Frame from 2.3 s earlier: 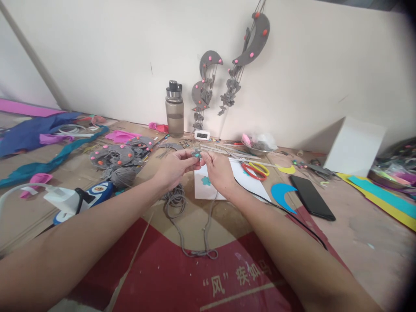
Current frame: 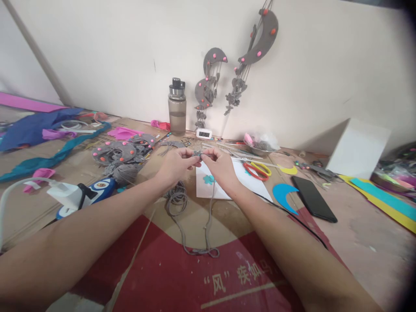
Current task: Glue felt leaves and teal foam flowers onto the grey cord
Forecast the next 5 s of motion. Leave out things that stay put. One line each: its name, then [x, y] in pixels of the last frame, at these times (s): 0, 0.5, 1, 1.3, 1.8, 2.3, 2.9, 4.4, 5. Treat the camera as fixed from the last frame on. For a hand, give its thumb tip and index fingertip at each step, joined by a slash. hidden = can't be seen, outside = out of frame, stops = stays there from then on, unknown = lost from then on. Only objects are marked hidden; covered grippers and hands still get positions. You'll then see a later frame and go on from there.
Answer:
small teal foam flower wrapped in grey cord: [198, 155] [198, 155] [199, 157] [197, 156] [199, 155] [200, 155] [200, 155] [197, 156] [187, 148]
left hand: [203, 157]/[199, 160] [200, 156]/[197, 159] [199, 159]/[200, 159] [197, 157]/[196, 158] [200, 157]/[198, 154] [200, 156]/[198, 155] [202, 155]/[201, 158] [199, 157]/[194, 158] [189, 148]/[186, 151]

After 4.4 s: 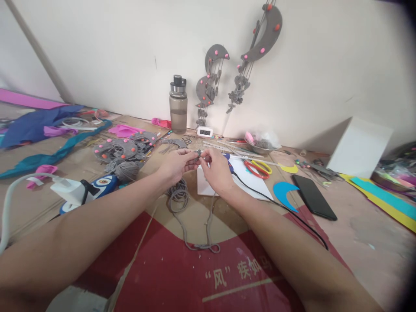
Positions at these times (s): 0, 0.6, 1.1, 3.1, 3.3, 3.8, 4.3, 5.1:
small teal foam flower wrapped in grey cord: [199, 153] [188, 145] [178, 143] [184, 139] stops
blue hot glue gun: [228, 160] [228, 160] [228, 160] [218, 156] [221, 154] [214, 140] [209, 146] [209, 147]
left hand: [200, 154]/[196, 155] [191, 146]/[187, 148] [175, 140]/[172, 142] [182, 141]/[181, 143] [182, 142]/[181, 144] [181, 143]/[180, 144] [183, 143]/[180, 145] [187, 144]/[183, 148]
right hand: [203, 159]/[202, 159] [201, 159]/[199, 159] [205, 148]/[205, 155] [221, 165]/[224, 167] [222, 161]/[225, 164] [210, 152]/[214, 141] [206, 158]/[208, 150] [207, 159]/[210, 152]

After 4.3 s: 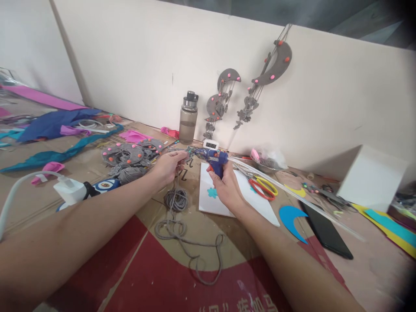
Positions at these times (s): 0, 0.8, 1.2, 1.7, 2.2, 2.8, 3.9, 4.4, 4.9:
small teal foam flower wrapped in grey cord: [189, 152] [191, 153] [191, 152] [191, 152] [191, 153] [190, 153] [207, 164] [209, 166] [210, 169]
grey yarn cord: [175, 211] [175, 212] [175, 211] [175, 211] [175, 211] [174, 211] [179, 219] stops
blue hot glue gun: [215, 159] [215, 160] [215, 161] [215, 161] [215, 162] [226, 165] hidden hidden hidden
left hand: [189, 154]/[186, 156] [193, 155]/[189, 159] [192, 156]/[189, 159] [193, 156]/[189, 158] [192, 156]/[189, 159] [192, 156]/[188, 159] [208, 168]/[203, 164] [210, 168]/[207, 169] [214, 172]/[210, 171]
right hand: [211, 172]/[214, 164] [212, 173]/[215, 166] [212, 173]/[214, 166] [213, 173]/[215, 166] [212, 174]/[214, 167] [224, 171]/[225, 174] unknown

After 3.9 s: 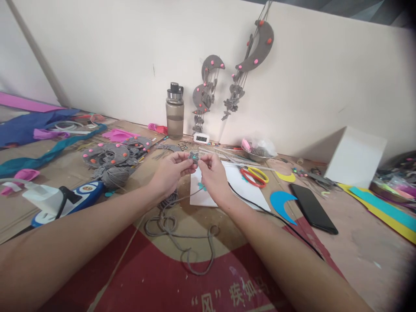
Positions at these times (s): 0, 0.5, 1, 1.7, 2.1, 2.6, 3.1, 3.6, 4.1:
small teal foam flower wrapped in grey cord: [194, 157] [196, 159] [197, 162] [195, 164] [193, 164] [198, 164] [194, 169] [196, 165] [192, 163]
left hand: [195, 161]/[190, 158] [197, 161]/[194, 163] [201, 164]/[198, 164] [198, 165]/[195, 166] [194, 166]/[192, 167] [199, 166]/[198, 169] [193, 172]/[195, 170] [197, 170]/[196, 167] [190, 166]/[190, 166]

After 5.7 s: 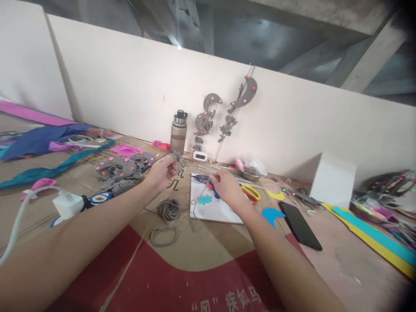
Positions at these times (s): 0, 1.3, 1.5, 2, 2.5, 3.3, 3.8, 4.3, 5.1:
small teal foam flower wrapped in grey cord: [177, 157] [181, 157] [180, 158] [182, 157] [180, 158] [180, 159] [191, 167] [195, 171] [196, 174]
grey yarn cord: [168, 215] [167, 220] [168, 221] [168, 222] [168, 221] [168, 220] [168, 223] stops
blue hot glue gun: [205, 180] [214, 161] [208, 162] [206, 165] [205, 167] [213, 167] [199, 177] stops
left hand: [177, 159]/[174, 160] [180, 158]/[178, 161] [178, 160]/[176, 162] [181, 160]/[179, 163] [181, 161]/[179, 164] [180, 162]/[178, 164] [190, 171]/[186, 172] [197, 176]/[193, 173] [198, 176]/[196, 178]
right hand: [210, 176]/[212, 180] [212, 174]/[215, 168] [205, 176]/[207, 167] [205, 177]/[205, 167] [204, 178]/[204, 171] [210, 177]/[211, 174] [203, 176]/[207, 175] unknown

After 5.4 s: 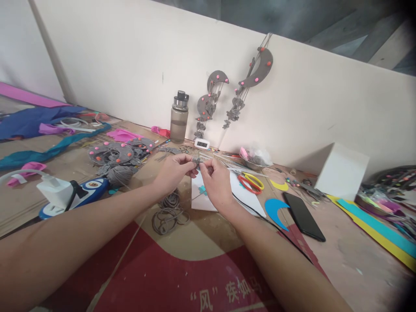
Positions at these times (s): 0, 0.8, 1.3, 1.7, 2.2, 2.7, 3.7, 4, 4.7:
small teal foam flower wrapped in grey cord: [198, 162] [199, 167] [196, 165] [200, 168] [197, 166] [191, 161] [163, 138] stops
grey yarn cord: [169, 213] [170, 208] [169, 208] [169, 208] [169, 207] [169, 207] [163, 207] [164, 195] [166, 198]
left hand: [199, 165]/[196, 167] [198, 170]/[199, 170] [191, 169]/[193, 171] [200, 169]/[198, 172] [196, 171]/[195, 172] [190, 161]/[190, 161] [169, 143]/[168, 144] stops
right hand: [203, 164]/[202, 169] [203, 168]/[201, 170] [201, 167]/[199, 163] [203, 166]/[202, 168] [201, 168]/[200, 167] [199, 169]/[198, 165] [166, 195]/[155, 189] [130, 249]/[116, 243] unknown

